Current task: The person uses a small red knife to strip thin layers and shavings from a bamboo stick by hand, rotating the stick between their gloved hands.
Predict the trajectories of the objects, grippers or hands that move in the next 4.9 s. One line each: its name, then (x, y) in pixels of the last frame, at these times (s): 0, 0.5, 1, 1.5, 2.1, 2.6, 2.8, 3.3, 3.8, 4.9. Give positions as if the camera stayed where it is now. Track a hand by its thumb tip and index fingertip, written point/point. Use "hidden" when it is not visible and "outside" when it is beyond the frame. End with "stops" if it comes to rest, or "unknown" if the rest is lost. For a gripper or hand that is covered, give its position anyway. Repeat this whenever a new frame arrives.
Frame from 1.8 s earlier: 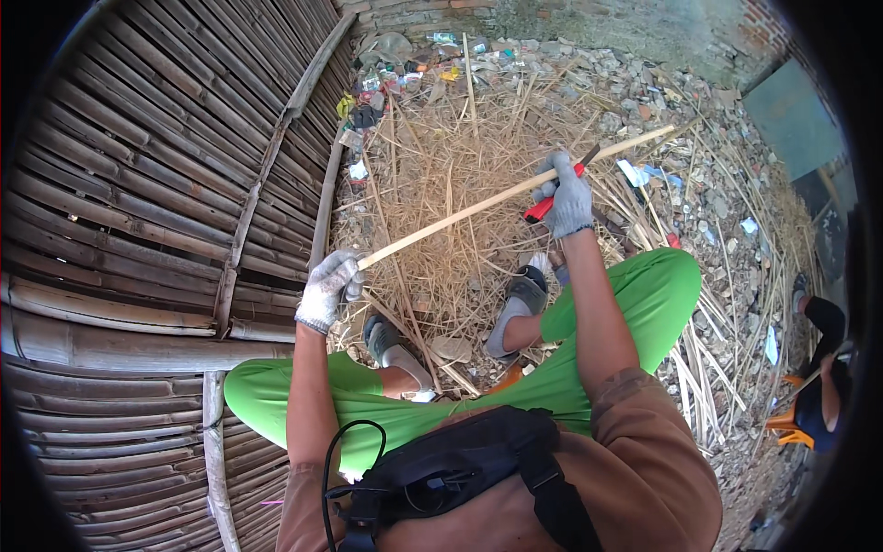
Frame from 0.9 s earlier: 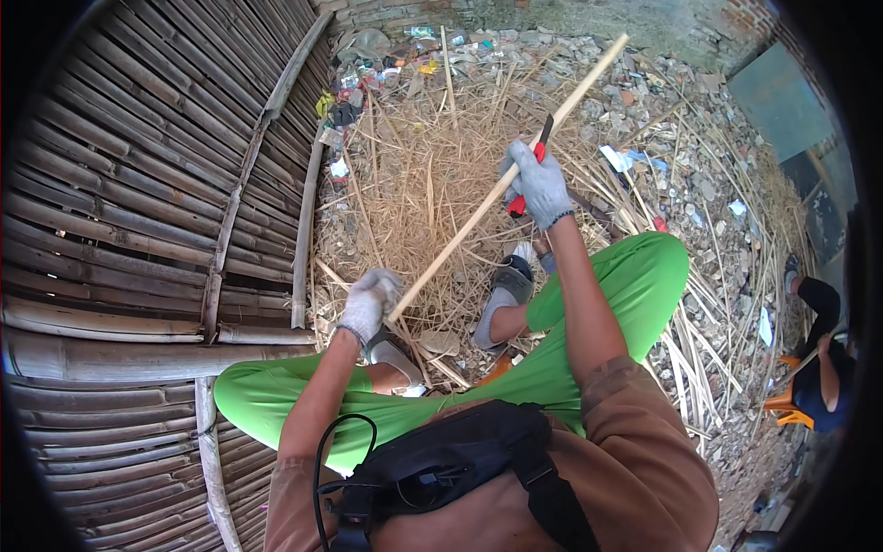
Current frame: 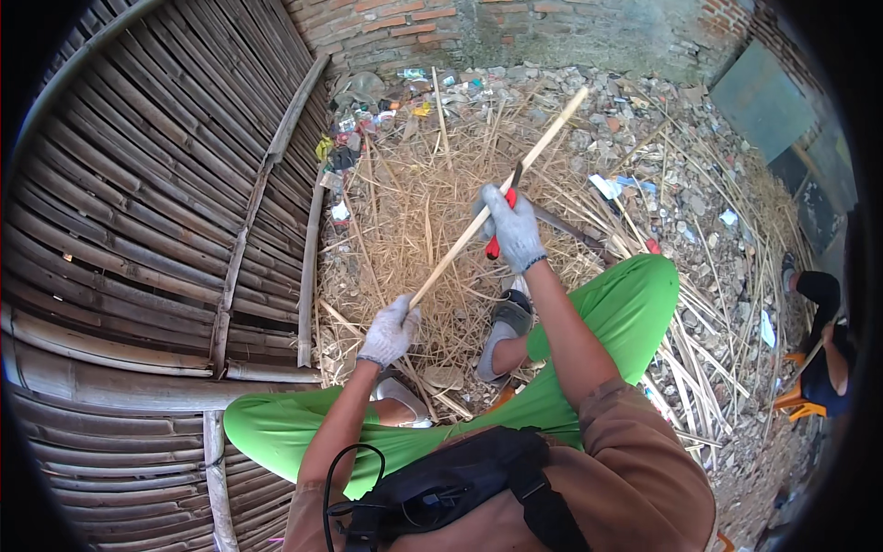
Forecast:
long pale bamboo stick: (481, 218) (482, 230) (439, 297) (412, 321) (413, 322) (419, 322) (418, 324) (426, 328) (460, 335) (410, 324)
small red-handled knife: (508, 206) (539, 201) (514, 211) (444, 309) (437, 324) (440, 326) (447, 305) (446, 309) (531, 224) (426, 316)
left hand: (414, 312)/(413, 297) (405, 307)/(400, 289) (425, 319)/(432, 315) (409, 335)/(421, 341) (413, 334)/(422, 343) (418, 335)/(425, 346) (417, 330)/(425, 341) (422, 341)/(430, 352) (440, 367)/(447, 382) (410, 336)/(419, 344)
right hand: (487, 189)/(482, 197) (525, 174)/(512, 193) (499, 186)/(487, 211) (430, 315)/(450, 312) (430, 320)/(443, 322) (435, 325)/(445, 324) (442, 304)/(451, 305) (444, 310)/(451, 308) (531, 224)/(539, 227) (429, 320)/(437, 316)

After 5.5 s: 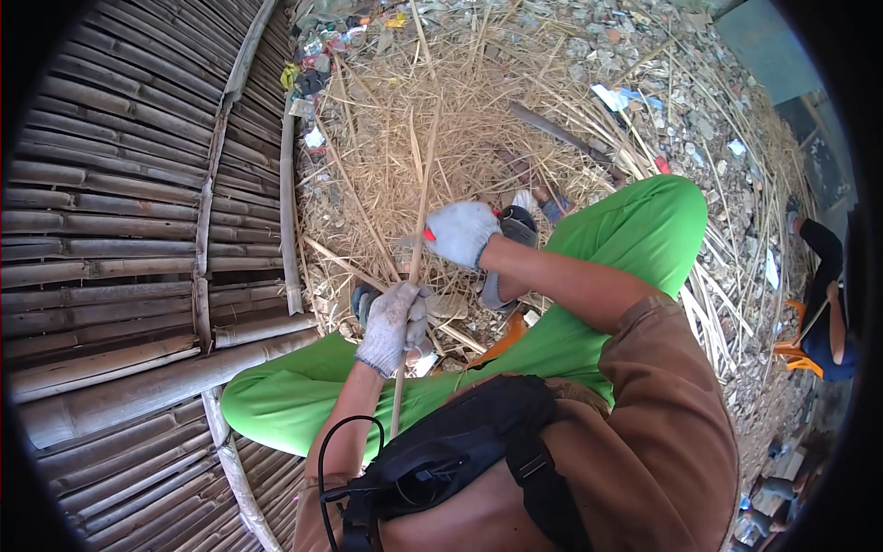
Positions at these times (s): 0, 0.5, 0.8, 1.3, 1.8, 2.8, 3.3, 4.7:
long pale bamboo stick: (415, 262) (464, 266) (410, 243) (402, 255) (430, 260) (464, 258) (414, 251) (401, 252)
small red-handled knife: (429, 235) (517, 132) (552, 134) (419, 254) (452, 185) (565, 115) (437, 182) (415, 224)
left hand: (413, 283)/(426, 295) (444, 304)/(458, 318) (404, 273)/(423, 282) (400, 271)/(417, 281) (423, 287)/(436, 299) (439, 312)/(450, 318) (410, 270)/(424, 269) (398, 270)/(416, 281)
right hand: (433, 237)/(446, 232) (529, 130)/(536, 134) (534, 135)/(544, 141) (420, 255)/(431, 249) (454, 193)/(464, 192) (557, 110)/(567, 114) (430, 183)/(442, 183) (418, 225)/(429, 217)

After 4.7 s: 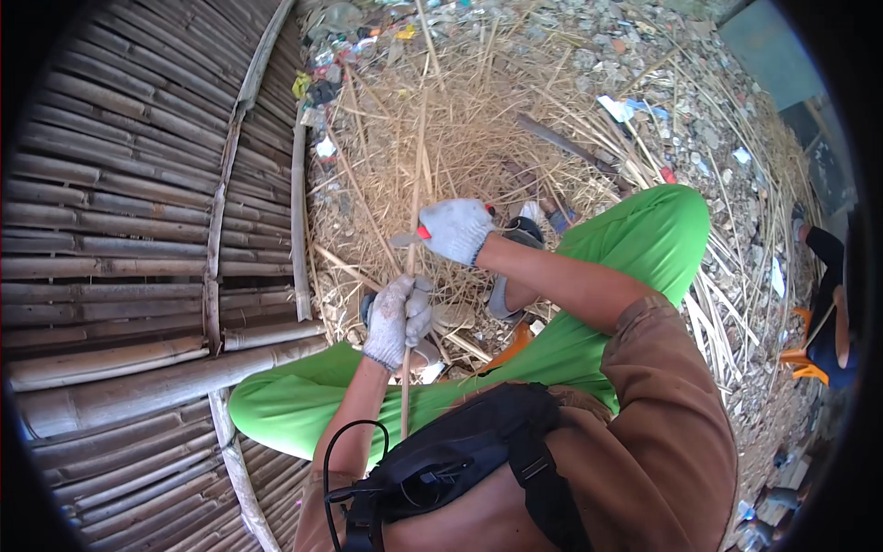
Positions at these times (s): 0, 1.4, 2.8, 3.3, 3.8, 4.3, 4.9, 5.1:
long pale bamboo stick: (411, 259) (445, 247) (411, 267) (416, 262) (452, 264) (428, 255) (405, 269) (406, 264)
small red-handled knife: (425, 233) (499, 130) (434, 255) (438, 226) (502, 141) (545, 130) (423, 263) (425, 257)
left hand: (407, 277)/(425, 288) (425, 297)/(447, 299) (414, 286)/(427, 293) (421, 287)/(431, 297) (440, 312)/(450, 323) (434, 286)/(445, 286) (405, 292)/(420, 282) (406, 289)/(420, 284)
right hand: (428, 234)/(439, 227) (468, 121)/(473, 137) (431, 258)/(442, 252) (440, 229)/(449, 226) (500, 148)/(509, 149) (536, 132)/(546, 139) (422, 277)/(434, 264) (426, 263)/(438, 255)

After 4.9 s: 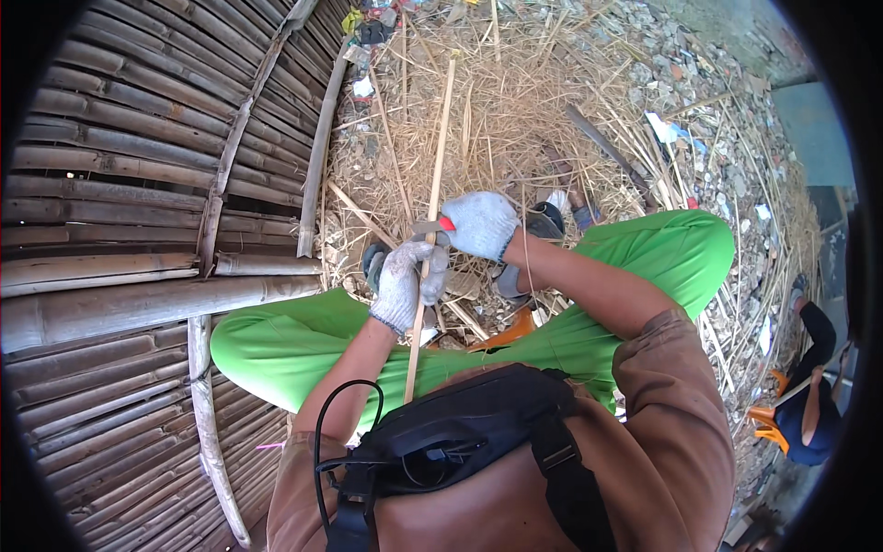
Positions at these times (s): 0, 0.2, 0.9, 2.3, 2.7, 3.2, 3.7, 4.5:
long pale bamboo stick: (432, 224) (434, 219) (476, 235) (507, 237) (453, 217) (438, 221) (491, 227) (425, 225)
small red-handled knife: (447, 224) (451, 217) (570, 107) (608, 102) (504, 144) (457, 188) (574, 103) (441, 228)
left hand: (427, 248)/(443, 241) (428, 245)/(443, 242) (452, 284)/(464, 285) (470, 297)/(477, 301) (440, 244)/(458, 240) (431, 246)/(447, 248) (456, 262)/(474, 267) (416, 233)/(434, 239)
right hand: (444, 237)/(458, 227) (451, 224)/(464, 219) (567, 110)/(573, 117) (605, 105)/(611, 113) (497, 145)/(510, 152) (459, 191)/(469, 190) (566, 103)/(572, 108) (440, 234)/(452, 230)

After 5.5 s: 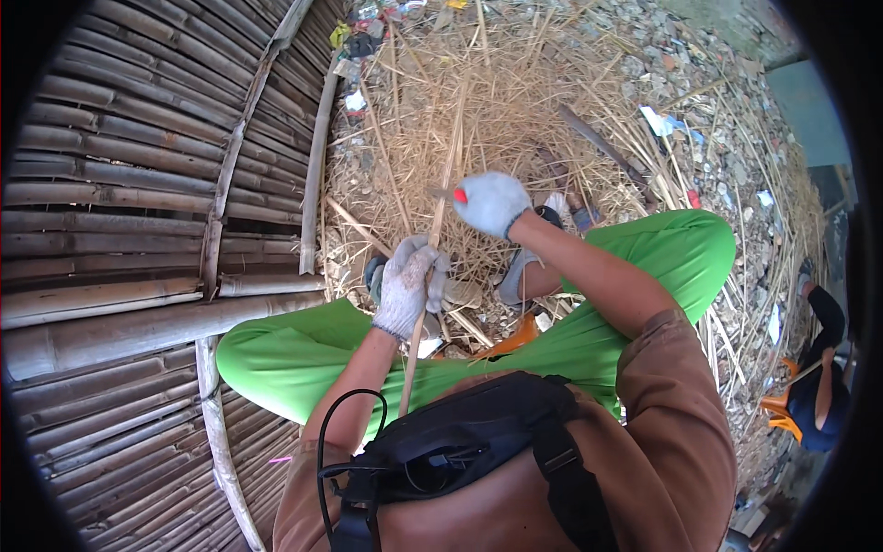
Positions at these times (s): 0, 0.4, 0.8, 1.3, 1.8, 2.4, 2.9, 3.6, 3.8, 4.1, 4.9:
long pale bamboo stick: (436, 232) (423, 241) (441, 235) (441, 218) (427, 233) (462, 229) (454, 227) (421, 226) (440, 227) (482, 230) (426, 226)
small red-handled knife: (461, 196) (439, 229) (483, 155) (493, 153) (448, 215) (536, 109) (527, 119) (448, 197) (484, 148) (575, 87) (443, 219)
left hand: (430, 248)/(435, 244) (420, 250)/(428, 243) (431, 265)/(441, 263) (430, 250)/(440, 247) (421, 256)/(428, 253) (436, 289)/(442, 285) (437, 272)/(443, 269) (411, 250)/(427, 247) (422, 266)/(440, 267) (438, 287)/(457, 290) (409, 252)/(433, 254)
right hand: (459, 202)/(474, 203) (443, 238)/(451, 230) (482, 159)/(494, 166) (485, 158)/(496, 162) (451, 221)/(460, 215) (534, 118)/(541, 122) (519, 123)/(529, 131) (449, 200)/(463, 196) (479, 153)/(493, 155) (570, 88)/(579, 96) (448, 226)/(457, 220)

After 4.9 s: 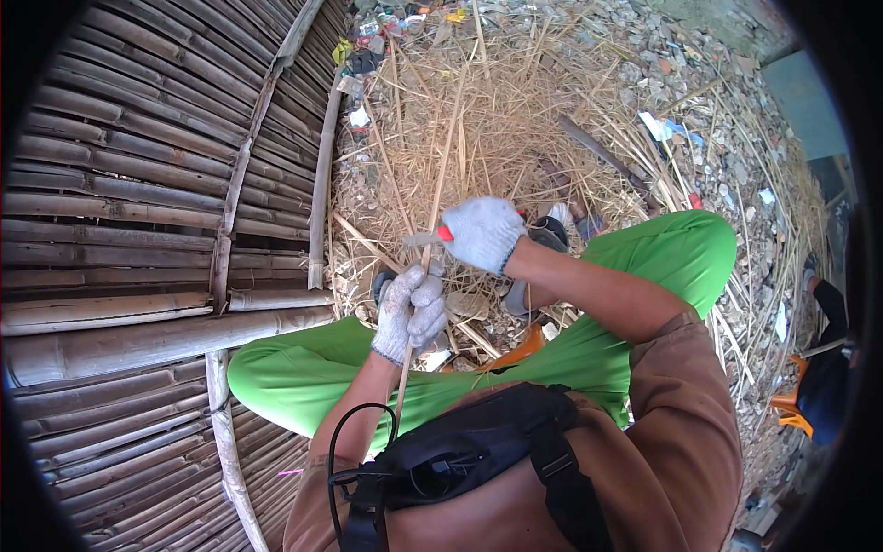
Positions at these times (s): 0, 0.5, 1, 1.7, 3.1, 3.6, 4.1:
long pale bamboo stick: (429, 241) (445, 231) (489, 229) (444, 248) (438, 248) (439, 230) (465, 243)
small red-handled knife: (446, 235) (479, 164) (616, 95) (465, 202) (455, 237) (471, 193) (546, 100)
left hand: (414, 267)/(437, 269) (423, 277)/(444, 281) (450, 293)/(467, 297) (439, 277)/(448, 276) (431, 270)/(446, 271) (432, 271)/(444, 273) (450, 293)/(456, 295)
right hand: (451, 241)/(460, 235) (480, 172)/(491, 171) (613, 94)/(623, 106) (464, 208)/(481, 209) (454, 241)/(468, 236) (472, 195)/(484, 194) (551, 105)/(558, 106)

